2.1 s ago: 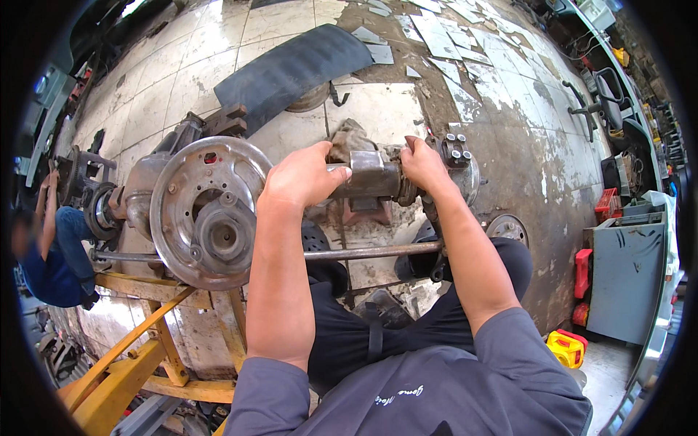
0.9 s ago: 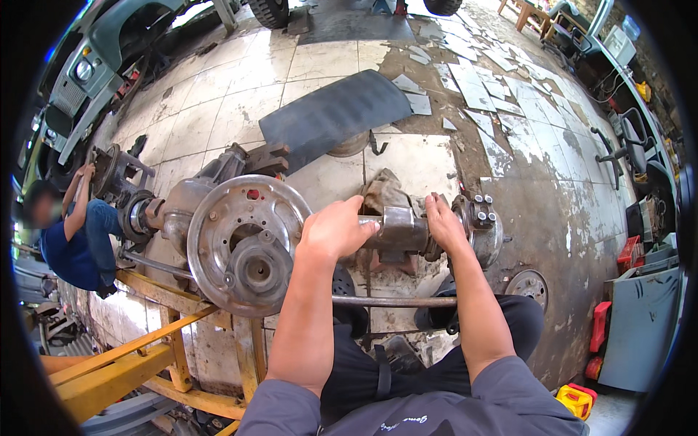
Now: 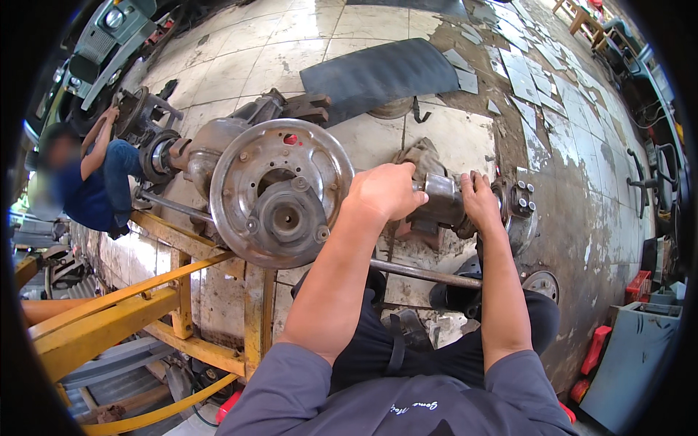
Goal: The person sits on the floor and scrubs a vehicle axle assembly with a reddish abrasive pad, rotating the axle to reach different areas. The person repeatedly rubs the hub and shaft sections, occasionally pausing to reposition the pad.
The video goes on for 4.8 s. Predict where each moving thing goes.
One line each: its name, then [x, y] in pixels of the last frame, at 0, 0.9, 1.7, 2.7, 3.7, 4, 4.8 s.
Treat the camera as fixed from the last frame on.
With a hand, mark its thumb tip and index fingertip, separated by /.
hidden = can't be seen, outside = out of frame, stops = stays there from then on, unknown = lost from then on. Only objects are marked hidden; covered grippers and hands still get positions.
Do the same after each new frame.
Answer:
right hand: [465, 175]/[478, 172] [465, 186]/[481, 178] [464, 186]/[480, 178] [462, 195]/[477, 182] [472, 189]/[473, 183] [470, 187]/[474, 180] [465, 197]/[477, 185]

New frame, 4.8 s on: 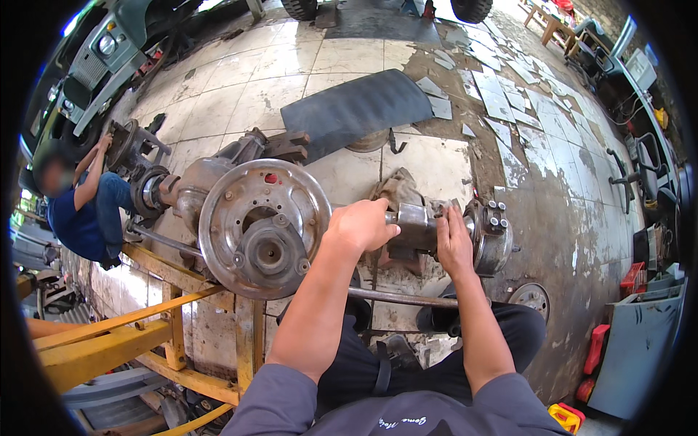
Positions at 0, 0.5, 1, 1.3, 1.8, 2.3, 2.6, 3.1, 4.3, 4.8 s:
reddish abrasive pad: [445, 209] [446, 209] [446, 207] [443, 207] [449, 220] [476, 203] [481, 211] [438, 216] [453, 189] [442, 210]
left hand: [395, 230]/[379, 207] [391, 225]/[375, 201] [391, 228]/[376, 202] [390, 226]/[376, 198] [389, 228]/[376, 200] [427, 220]/[415, 194] [454, 210]/[452, 201] [436, 201]/[430, 202] [457, 208]/[449, 202] [450, 243]/[451, 218]
right hand: [440, 222]/[452, 209] [437, 215]/[450, 207] [440, 214]/[450, 207] [437, 211]/[448, 204] [454, 216]/[450, 223] [506, 186]/[481, 185] [509, 189]/[482, 192] [538, 185]/[514, 197] [548, 193]/[536, 179] [555, 190]/[542, 179]

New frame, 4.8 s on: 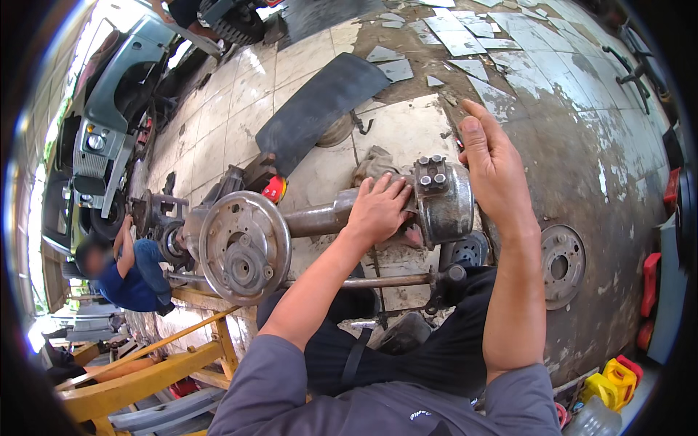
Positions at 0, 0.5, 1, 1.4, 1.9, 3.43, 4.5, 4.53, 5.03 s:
reddish abrasive pad: [393, 181] [399, 178] [404, 178] [406, 179] [405, 178] [408, 172] [411, 175] [412, 173] [411, 184]
left hand: [411, 213]/[409, 186] [417, 237]/[411, 183] [418, 239]/[412, 180] [416, 237]/[411, 182] [418, 238]/[412, 190] [425, 241]/[422, 174] [424, 231]/[423, 183] [423, 226]/[421, 179] [425, 239]/[426, 189]
right hand: [471, 118]/[468, 110] [461, 128]/[463, 110] [490, 116]/[488, 104] [489, 123]/[494, 117] [470, 144]/[481, 136] [453, 167]/[466, 132] [452, 177]/[467, 139] stops

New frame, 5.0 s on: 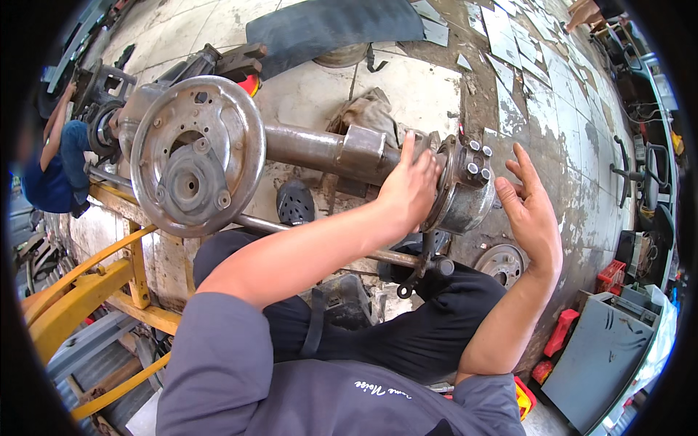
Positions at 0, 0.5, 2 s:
left hand: [415, 214]/[439, 165] [417, 216]/[440, 171] [425, 180]/[441, 155]
right hand: [498, 179]/[519, 148] [495, 175]/[516, 143] [488, 193]/[515, 145]

